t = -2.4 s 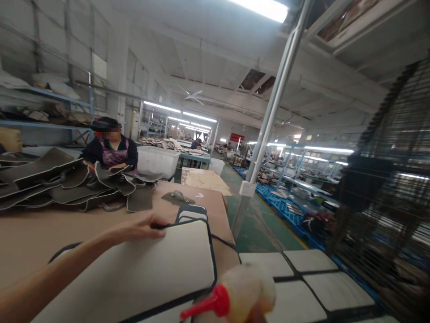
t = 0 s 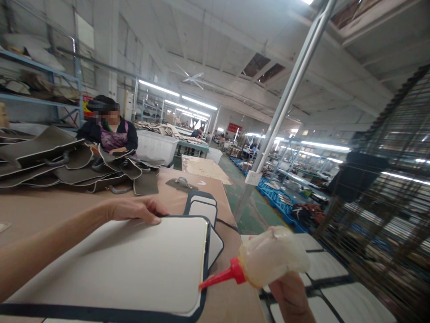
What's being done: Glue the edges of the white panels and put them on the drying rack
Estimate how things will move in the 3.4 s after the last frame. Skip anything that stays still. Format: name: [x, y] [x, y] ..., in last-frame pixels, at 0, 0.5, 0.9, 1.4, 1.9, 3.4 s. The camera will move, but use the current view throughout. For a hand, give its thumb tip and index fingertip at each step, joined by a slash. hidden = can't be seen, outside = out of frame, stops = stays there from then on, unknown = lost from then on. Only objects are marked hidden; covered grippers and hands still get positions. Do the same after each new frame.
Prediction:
glue squeeze bottle with red nozzle: [267, 257] [269, 258] [270, 259] [269, 249] [263, 250] [249, 267]
white panel with dark border: [124, 267] [128, 259] [138, 260] [153, 255] [164, 255] [159, 258]
left hand: [163, 226]/[172, 233] [162, 221]/[170, 227] [162, 219]/[173, 218] [171, 220]/[180, 217] [178, 219]/[184, 215] [184, 210]/[184, 215]

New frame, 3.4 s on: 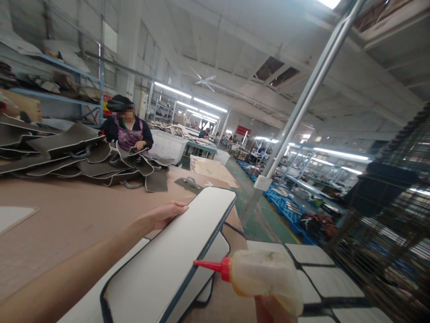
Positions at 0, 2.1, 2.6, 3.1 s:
glue squeeze bottle with red nozzle: [260, 275] [235, 288] [246, 260] [262, 252]
white panel with dark border: [171, 256] [198, 237] [206, 237] [199, 235]
left hand: [196, 210]/[196, 215] [199, 225]/[201, 217] [205, 226]/[207, 217] [198, 220]/[200, 209]
right hand: [266, 285]/[275, 260] [242, 305]/[252, 269] [247, 275]/[260, 251] [264, 267]/[275, 248]

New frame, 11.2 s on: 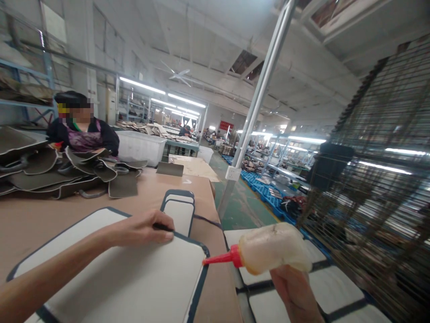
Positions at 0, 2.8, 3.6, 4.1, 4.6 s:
glue squeeze bottle with red nozzle: [269, 249] [262, 260] [258, 247] [253, 236] [241, 244]
white panel with dark border: [131, 285] [128, 262] [155, 253] [156, 255] [153, 257]
left hand: [175, 236]/[165, 242] [162, 212]/[160, 219] [162, 220]/[159, 228] [158, 220]/[157, 230] [159, 219]/[155, 228]
right hand: [273, 261]/[273, 231] [259, 271]/[267, 245] [259, 256]/[274, 233] [251, 243]/[269, 220] [241, 251]/[252, 225]

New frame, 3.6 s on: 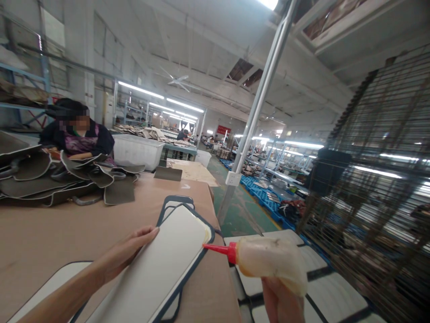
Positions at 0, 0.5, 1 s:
glue squeeze bottle with red nozzle: [265, 258] [258, 246] [247, 255]
right hand: [267, 268]/[280, 242] [258, 254]/[274, 228] [248, 263]/[257, 234]

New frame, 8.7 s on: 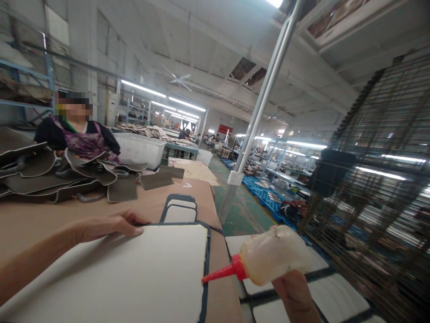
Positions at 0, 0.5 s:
right hand: [268, 268]/[265, 236] [275, 259]/[280, 236]

